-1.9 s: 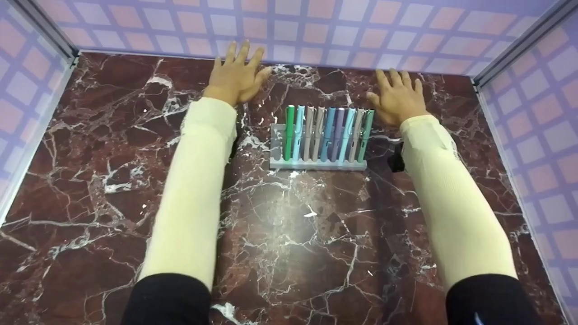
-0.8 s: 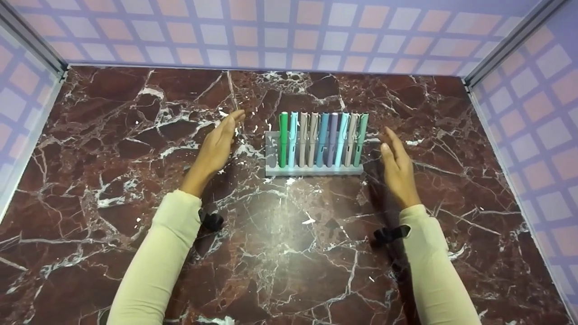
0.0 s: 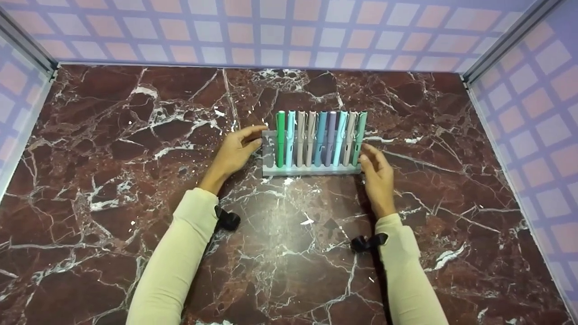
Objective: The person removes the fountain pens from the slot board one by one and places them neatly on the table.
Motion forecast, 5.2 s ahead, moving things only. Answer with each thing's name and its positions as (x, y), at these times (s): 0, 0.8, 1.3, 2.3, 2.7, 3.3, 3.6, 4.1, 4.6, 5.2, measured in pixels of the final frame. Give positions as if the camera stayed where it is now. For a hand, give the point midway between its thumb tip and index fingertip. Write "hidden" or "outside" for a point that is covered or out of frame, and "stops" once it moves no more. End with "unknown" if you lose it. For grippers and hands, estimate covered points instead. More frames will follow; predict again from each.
mint green fountain pen: (359, 139) (359, 139) (360, 139) (367, 142) (374, 143) (378, 144) (386, 146) (390, 146) (388, 151) (383, 159)
right hand: (360, 147) (356, 155) (354, 154) (354, 154) (360, 153) (362, 152) (370, 147) (386, 144) (386, 145) (379, 154)

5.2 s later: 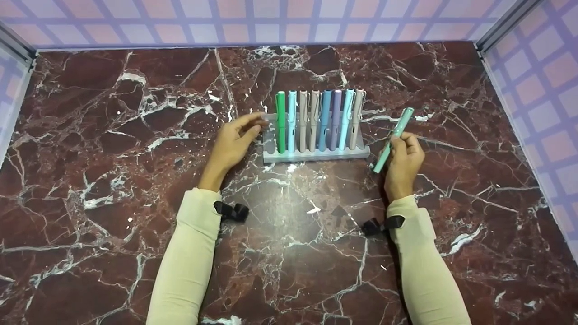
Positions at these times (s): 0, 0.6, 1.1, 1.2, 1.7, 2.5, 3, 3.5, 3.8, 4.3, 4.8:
mint green fountain pen: (394, 140) (388, 141) (386, 142) (386, 143) (386, 146) (384, 147) (380, 151) (375, 155) (366, 160) (344, 171) (327, 174)
right hand: (389, 134) (383, 136) (382, 137) (382, 138) (383, 143) (381, 144) (377, 148) (372, 154) (365, 159) (341, 168) (324, 171)

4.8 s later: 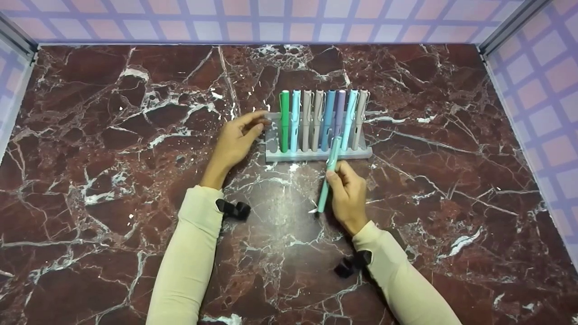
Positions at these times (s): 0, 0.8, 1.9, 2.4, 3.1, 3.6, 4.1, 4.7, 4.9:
mint green fountain pen: (330, 174) (297, 190) (275, 196) (266, 198) (262, 197) stops
right hand: (327, 171) (293, 186) (273, 192) (265, 193) (262, 193) stops

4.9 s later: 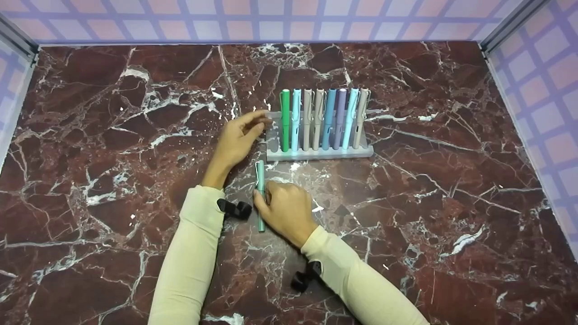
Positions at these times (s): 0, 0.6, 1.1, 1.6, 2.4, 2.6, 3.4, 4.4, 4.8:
right hand: (260, 193) (267, 192) (276, 194) (307, 176) (347, 147) (352, 144) (359, 140) (355, 133) (354, 135)

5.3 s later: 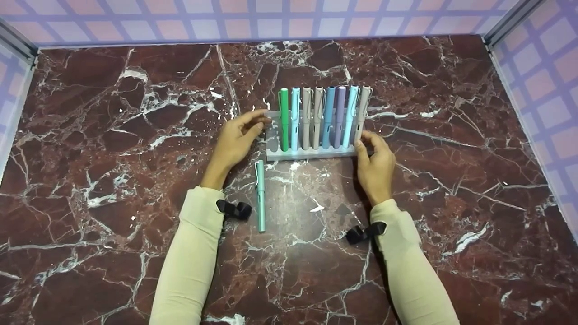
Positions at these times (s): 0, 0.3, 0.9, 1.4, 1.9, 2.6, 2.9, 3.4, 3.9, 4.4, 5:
beige fountain pen: (362, 116) (363, 116) (368, 116) (377, 116) (381, 118) (382, 116) (382, 115) (386, 117) (379, 125) stops
right hand: (355, 134) (355, 134) (356, 134) (360, 133) (363, 133) (364, 134) (364, 133) (370, 130) (367, 136) stops

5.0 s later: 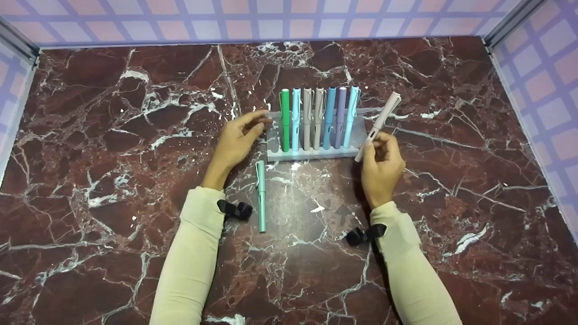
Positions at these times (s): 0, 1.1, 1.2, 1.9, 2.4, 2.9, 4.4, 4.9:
beige fountain pen: (377, 127) (373, 129) (373, 129) (366, 132) (361, 135) (361, 134) (350, 139) (349, 139)
right hand: (366, 136) (363, 139) (363, 139) (357, 141) (353, 144) (351, 145) (342, 147) (341, 148)

